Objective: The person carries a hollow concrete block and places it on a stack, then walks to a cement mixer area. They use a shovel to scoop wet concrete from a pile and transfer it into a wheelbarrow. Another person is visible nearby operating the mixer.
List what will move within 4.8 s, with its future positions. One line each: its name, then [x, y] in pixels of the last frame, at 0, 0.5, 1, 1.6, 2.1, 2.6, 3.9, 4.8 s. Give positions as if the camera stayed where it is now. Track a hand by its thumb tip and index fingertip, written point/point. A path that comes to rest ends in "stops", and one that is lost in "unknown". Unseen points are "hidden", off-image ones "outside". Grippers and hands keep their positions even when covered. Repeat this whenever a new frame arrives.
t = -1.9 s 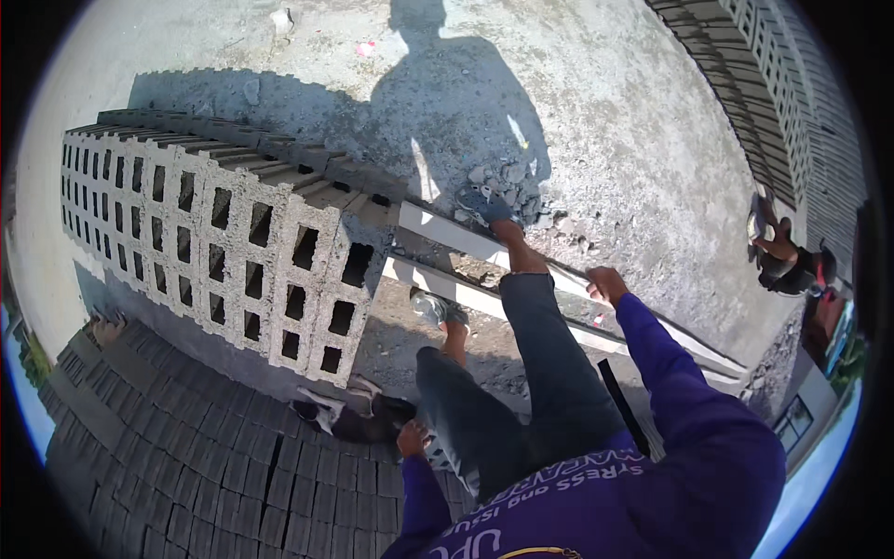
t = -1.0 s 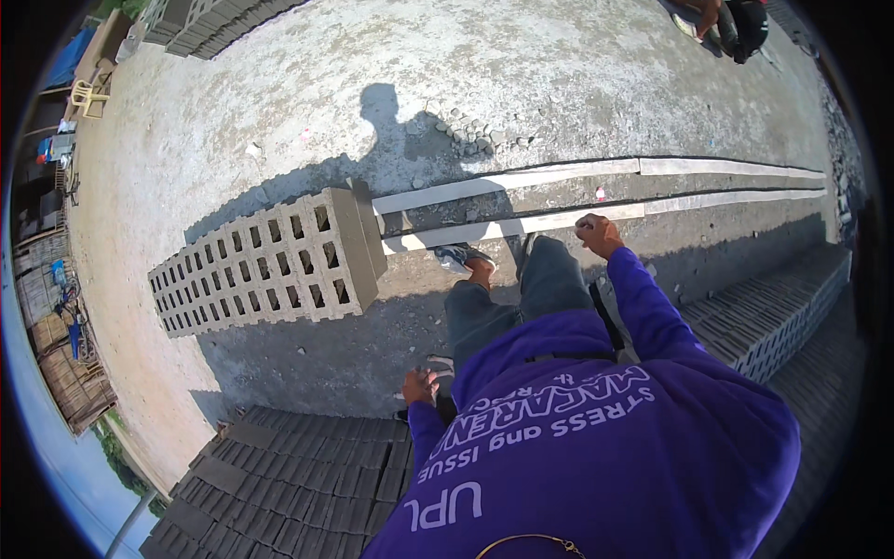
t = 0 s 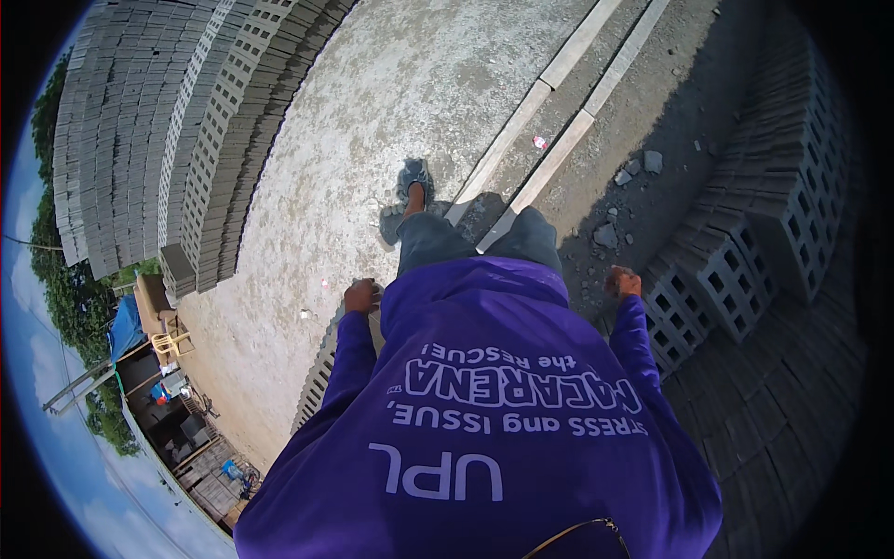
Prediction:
small gray concrete fragments: [627, 172] [627, 172] [627, 172] [627, 172] [627, 172] [626, 166] [606, 128] outside
broken gray concrete chunk: [605, 236] [605, 236] [605, 236] [605, 236] [605, 236] [606, 235] [610, 286] [774, 81]
left hand: [367, 286]/[370, 283] [364, 299]/[370, 299] [382, 307]/[388, 307] [440, 240]/[444, 241] [567, 182]/[560, 178] [623, 180]/[624, 154] [608, 142]/[603, 116] outside
right hand: [613, 264]/[610, 267] [617, 237]/[615, 239] [609, 267]/[607, 264] [640, 337]/[636, 338] [625, 265]/[624, 267] [606, 223]/[619, 247] [610, 265]/[623, 288] [775, 66]/[786, 92]

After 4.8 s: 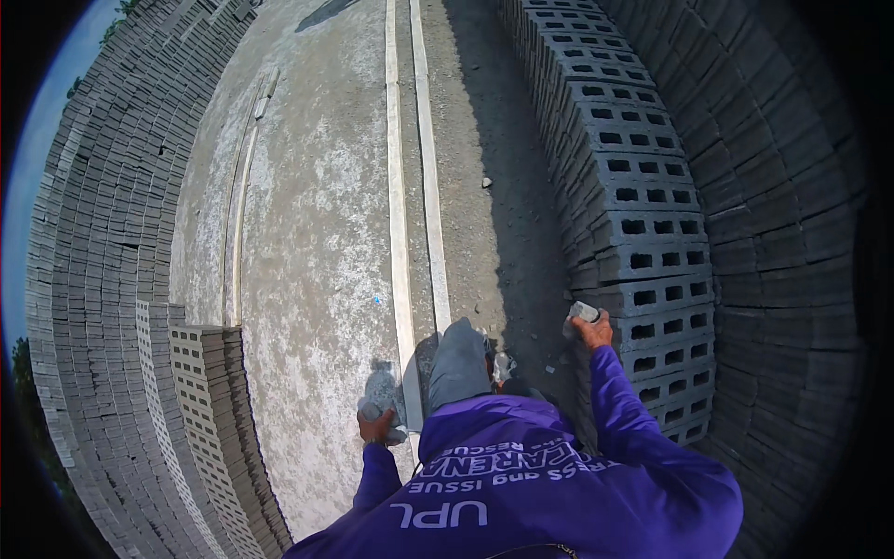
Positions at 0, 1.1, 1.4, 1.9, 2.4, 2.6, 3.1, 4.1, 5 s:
small gray concrete fragments: [373, 407] [369, 58] [369, 7] outside outside outside outside hidden hidden
broken gray concrete chunk: [581, 316] outside outside outside outside outside outside hidden hidden
left hand: [391, 412]/[364, 411] [388, 49]/[363, 65] [388, 41]/[365, 57] outside outside outside outside outside outside
right hand: [574, 319]/[601, 310] outside outside outside outside outside outside outside outside

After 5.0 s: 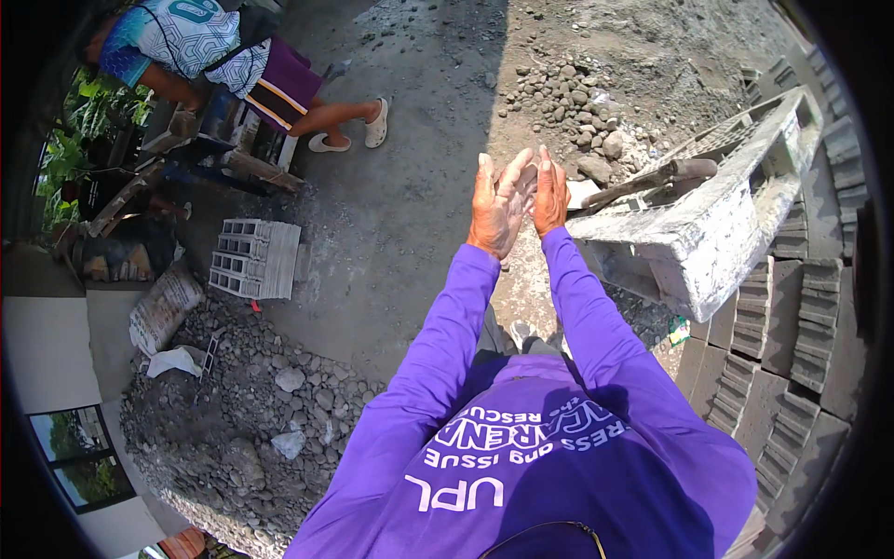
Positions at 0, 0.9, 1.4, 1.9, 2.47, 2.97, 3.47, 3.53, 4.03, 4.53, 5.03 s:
wooden shovel with red handle: hidden hidden hidden [195, 83] [195, 83] [195, 83] [195, 83] [195, 83] [195, 83] [209, 72] [198, 61]
left hand: [483, 158]/[529, 153] [431, 75]/[430, 86] [375, 25]/[379, 31] [334, 45]/[335, 53] [312, 39]/[313, 42] [288, 33]/[294, 32] [237, 54]/[243, 55] [232, 56]/[237, 57] [248, 46]/[253, 46] [256, 35]/[259, 34] [212, 57]/[219, 57]
right hand: [545, 175]/[540, 154] [577, 153]/[576, 158] outside outside outside outside [264, 6]/[267, 7] [252, 9]/[255, 11] [166, 50]/[165, 52] [189, 41]/[182, 50] [183, 27]/[178, 30]

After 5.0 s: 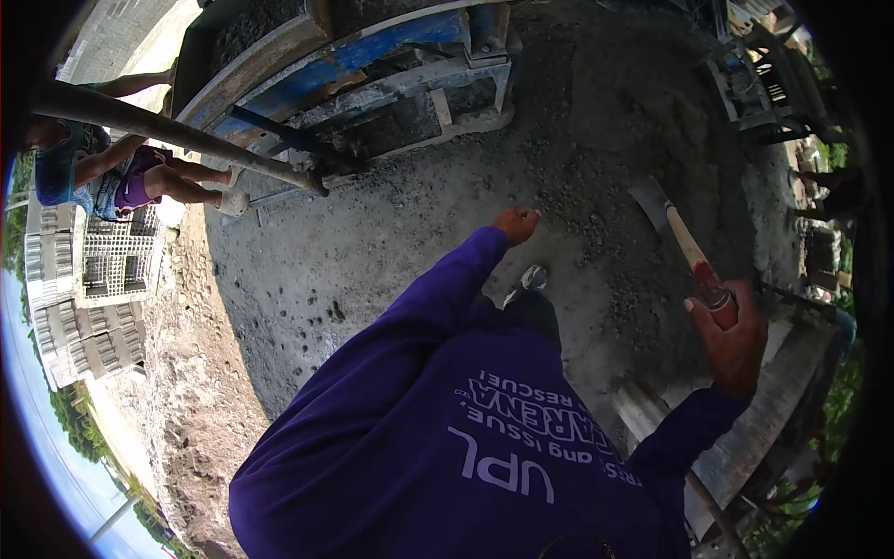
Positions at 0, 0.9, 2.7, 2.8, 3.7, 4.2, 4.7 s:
wooden shovel with red handle: [684, 240] [407, 205] [389, 268] [388, 273] [483, 345] [390, 246] [344, 166]
left hand: [536, 214]/[531, 224] [410, 170]/[413, 177] [418, 227]/[415, 229] [418, 240]/[416, 242] [500, 370]/[495, 354] [425, 228]/[422, 232] [387, 148]/[382, 149]
right hand: [693, 305]/[720, 290] [401, 177]/[398, 191] [450, 341]/[447, 345] [454, 356]/[450, 360] [416, 460]/[411, 451] [432, 345]/[440, 346] [377, 202]/[385, 207]

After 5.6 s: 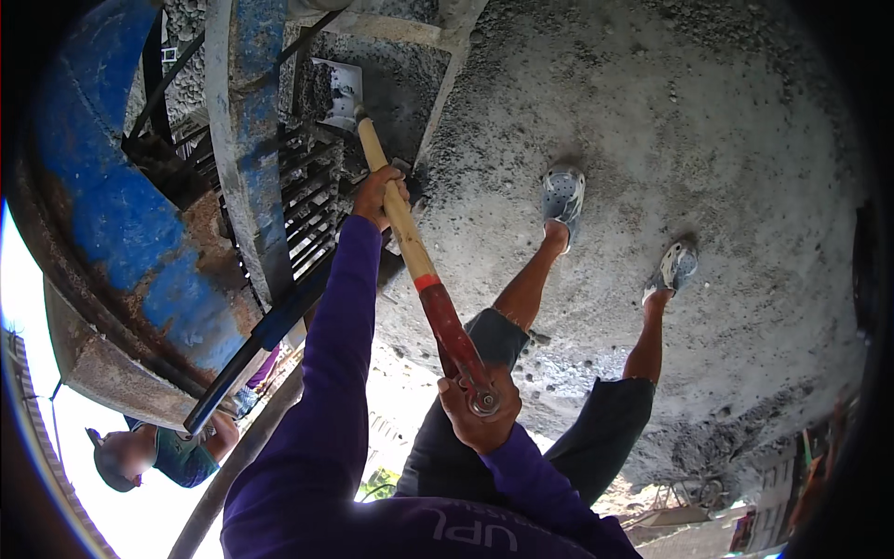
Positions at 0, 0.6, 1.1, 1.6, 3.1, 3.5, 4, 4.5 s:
wooden shovel with red handle: [397, 212] [390, 202] [505, 218] [682, 372] [615, 545] hidden hidden hidden
left hand: [398, 171]/[400, 176] [390, 164]/[388, 169] [497, 181]/[490, 182] [684, 348]/[671, 347] [696, 337]/[700, 327] [572, 309]/[583, 298] [568, 428]/[577, 420] [534, 439]/[544, 425]
right hand: [452, 385]/[472, 375] [444, 344]/[458, 340] [631, 347]/[634, 348] [724, 501]/[720, 499] unknown

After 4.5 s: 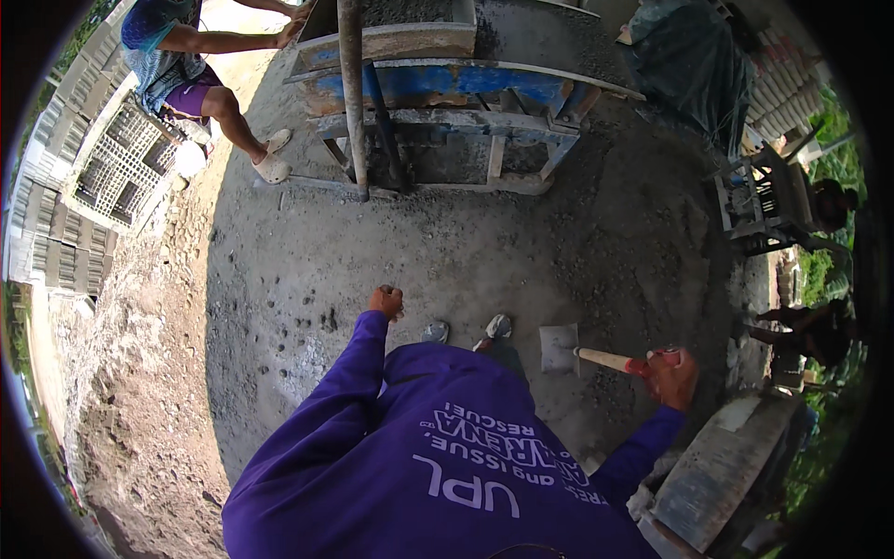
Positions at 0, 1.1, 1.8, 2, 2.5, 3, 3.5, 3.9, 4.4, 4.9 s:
wooden shovel with red handle: [609, 361] [581, 366] [616, 383] [617, 388] [611, 378] [592, 374] stops
left hand: [397, 291]/[398, 296] [365, 393]/[364, 398] [418, 316]/[419, 317] [423, 305]/[422, 306] [388, 315]/[389, 318] [374, 324]/[376, 327] [383, 320]/[384, 325] [383, 325]/[385, 328] [383, 320]/[376, 320] [378, 316]/[368, 312]
right hand: [655, 356]/[663, 357] [655, 356]/[663, 360] [641, 367]/[649, 369] [645, 373]/[650, 377] [648, 367]/[656, 371] [620, 365]/[634, 364] [614, 379]/[626, 378] [624, 378]/[633, 381] [630, 362]/[638, 367] [634, 365]/[646, 364]

